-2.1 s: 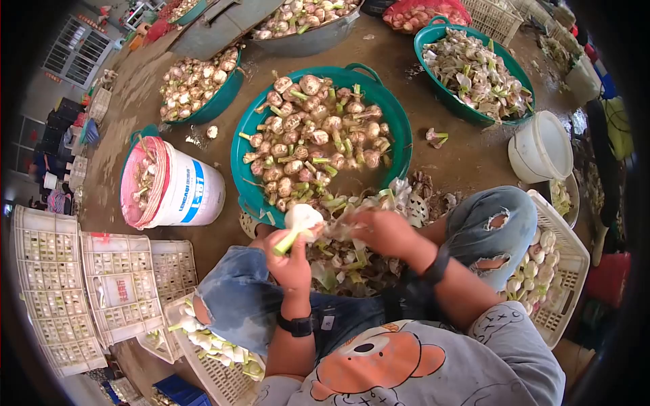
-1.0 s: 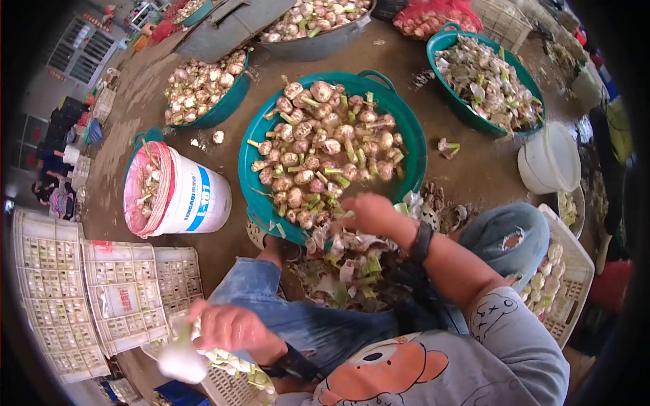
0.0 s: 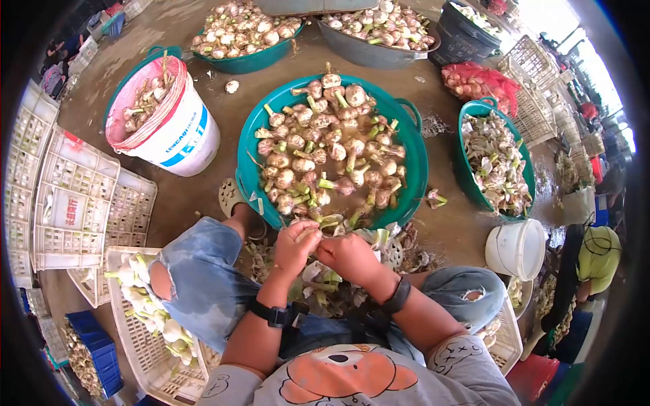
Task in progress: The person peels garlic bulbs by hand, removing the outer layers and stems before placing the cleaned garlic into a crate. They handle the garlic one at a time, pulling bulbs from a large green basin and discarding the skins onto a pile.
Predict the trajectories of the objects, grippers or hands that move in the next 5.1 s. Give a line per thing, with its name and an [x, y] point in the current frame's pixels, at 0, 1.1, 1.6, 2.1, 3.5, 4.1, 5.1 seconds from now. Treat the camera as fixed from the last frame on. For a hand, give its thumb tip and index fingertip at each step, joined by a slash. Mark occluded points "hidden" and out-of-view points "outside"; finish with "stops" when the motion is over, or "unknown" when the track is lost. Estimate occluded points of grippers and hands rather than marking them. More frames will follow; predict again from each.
garlic bulb with green stem: [316, 240] [336, 255] [328, 257] [327, 260] [305, 243] [330, 252] [337, 259]
left hand: [314, 231]/[316, 224] [336, 246]/[336, 251] [337, 260]/[335, 249] [332, 275]/[336, 243] [294, 242]/[313, 227] [335, 270]/[330, 235] [342, 274]/[329, 241]
right hand: [322, 250]/[329, 252] [348, 250]/[347, 243] [344, 258]/[342, 254] [362, 242]/[352, 250] [399, 235]/[389, 231] [353, 260]/[358, 257] [355, 271]/[356, 268]

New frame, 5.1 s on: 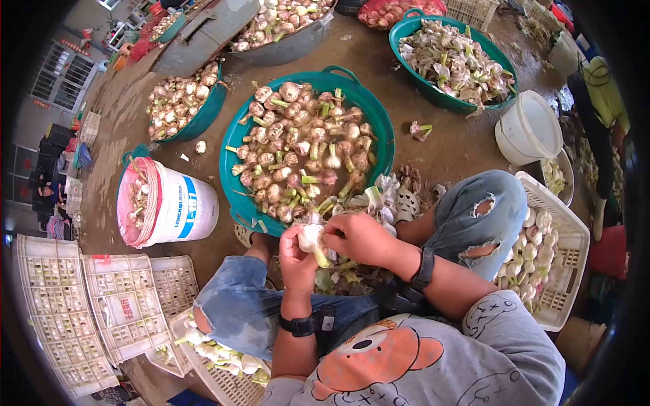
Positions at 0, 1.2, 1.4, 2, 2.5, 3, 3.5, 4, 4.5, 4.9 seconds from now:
garlic bulb with green stem: [311, 238] [306, 254] [285, 246] [303, 244] [300, 234] [311, 239] [304, 238] [296, 238] [543, 259] hidden
left hand: [325, 248]/[300, 226] [283, 237]/[308, 232] [262, 237]/[292, 229] [295, 249]/[289, 231] [275, 237]/[296, 218] [297, 240]/[289, 224] [300, 238]/[289, 227] [269, 234]/[291, 221] [303, 178]/[309, 179] [347, 184]/[344, 193]
right hand: [330, 240]/[333, 238] [314, 267]/[325, 272] [327, 266]/[343, 278] [326, 239]/[328, 238] [336, 204]/[332, 223] [329, 238]/[334, 234] [326, 241]/[327, 239] [328, 209]/[318, 227] [377, 159]/[351, 166] [374, 168]/[365, 176]

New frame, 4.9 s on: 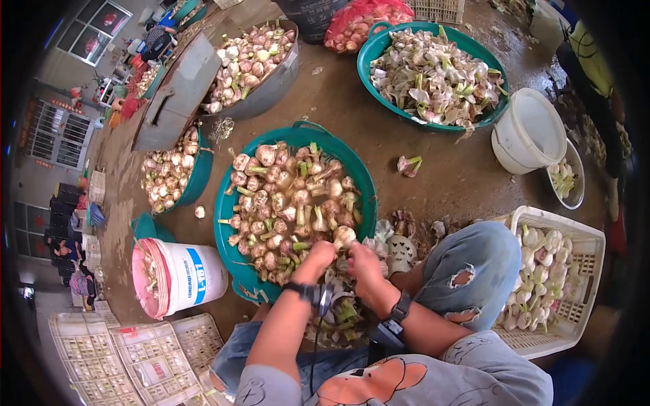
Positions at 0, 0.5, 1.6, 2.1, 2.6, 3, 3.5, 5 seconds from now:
small garlic bulb with green stem: [344, 238] [287, 295] [260, 303] [215, 388] hidden hidden hidden hidden
left hand: [335, 247]/[334, 256] [277, 289]/[284, 281] [251, 312]/[258, 302] [198, 384]/[203, 382] [259, 293]/[261, 284] [283, 286]/[281, 272] [283, 307]/[278, 285] [270, 308]/[261, 285]
right hand: [351, 242]/[345, 249] [301, 304]/[309, 304] [309, 315]/[301, 315] [311, 297]/[311, 287] [272, 267]/[276, 245] [291, 317]/[294, 312] [285, 306]/[292, 315] [299, 314]/[302, 310]

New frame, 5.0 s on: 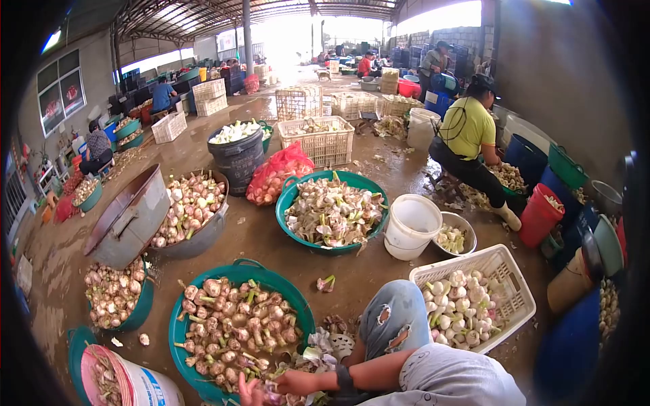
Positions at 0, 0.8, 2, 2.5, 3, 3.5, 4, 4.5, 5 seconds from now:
purple-streaked garlic bulb: [266, 393] [218, 395] [243, 385] [242, 387] [250, 400] [241, 399] [249, 398] [242, 402] [243, 398]
left hand: [255, 387]/[240, 375] [209, 395]/[211, 388] [238, 389]/[228, 388] [224, 393]/[226, 393] [218, 392]/[222, 389] [207, 396]/[213, 393] [223, 399]/[228, 397] [208, 403]/[218, 403] [225, 402]/[228, 400]
right hand: [280, 389]/[280, 388] [294, 382]/[293, 385] [260, 390]/[265, 388] [269, 384]/[273, 385] [272, 380]/[273, 383] outside/[308, 405] [287, 399]/[289, 397] outside [261, 397]/[267, 396]

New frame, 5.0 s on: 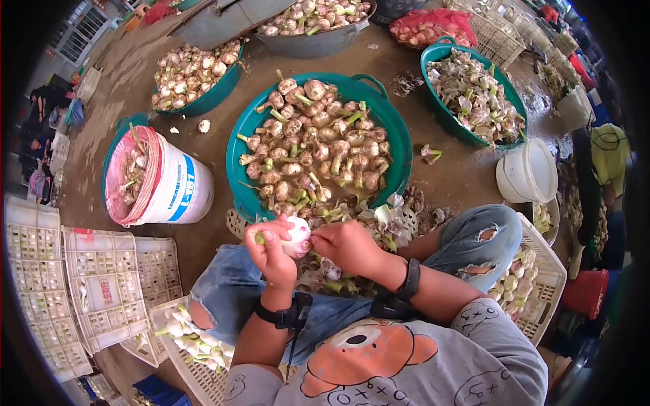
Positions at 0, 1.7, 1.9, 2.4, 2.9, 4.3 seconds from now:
garlic bulb with green stem: hidden [318, 231] [316, 227] [330, 211] [290, 207] hidden
left hand: [269, 233]/[273, 230] [308, 214]/[313, 211] [308, 213]/[315, 202] [331, 231]/[338, 220] [270, 207]/[279, 203] [295, 199]/[294, 204]
right hand: [316, 243]/[321, 244] [324, 237]/[320, 244] [328, 236]/[329, 234] [344, 205]/[335, 213] [356, 254]/[343, 253] [331, 193]/[329, 179]

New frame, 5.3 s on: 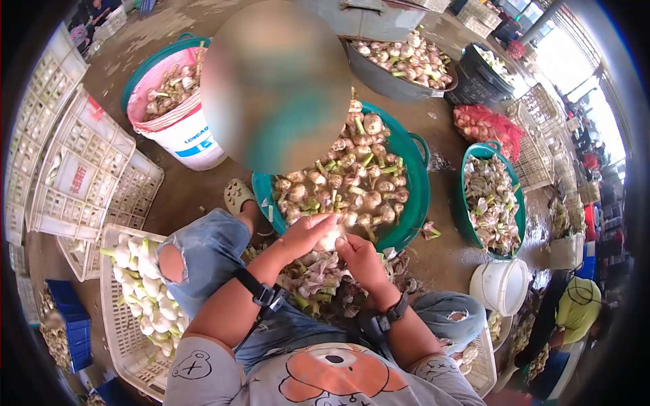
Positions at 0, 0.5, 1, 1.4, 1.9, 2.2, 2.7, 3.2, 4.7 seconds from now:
garlic bulb with long green stem: [328, 238] [341, 232] [315, 217] [350, 227] [327, 229] [329, 237] [349, 241] [345, 230] hidden
left hand: [338, 228]/[340, 220] [336, 253]/[353, 232] [301, 197]/[308, 210] [306, 206]/[323, 217] [326, 220]/[329, 220] [332, 226]/[339, 219] [342, 257]/[351, 251] [342, 244]/[344, 234] [253, 182]/[303, 176]
right hand: [343, 241]/[336, 243] [359, 233]/[348, 234] [343, 284]/[345, 279] [340, 239]/[349, 214] [331, 247]/[337, 251] [344, 243]/[339, 246] [355, 239]/[347, 244] [353, 253]/[366, 235] [349, 226]/[346, 223]

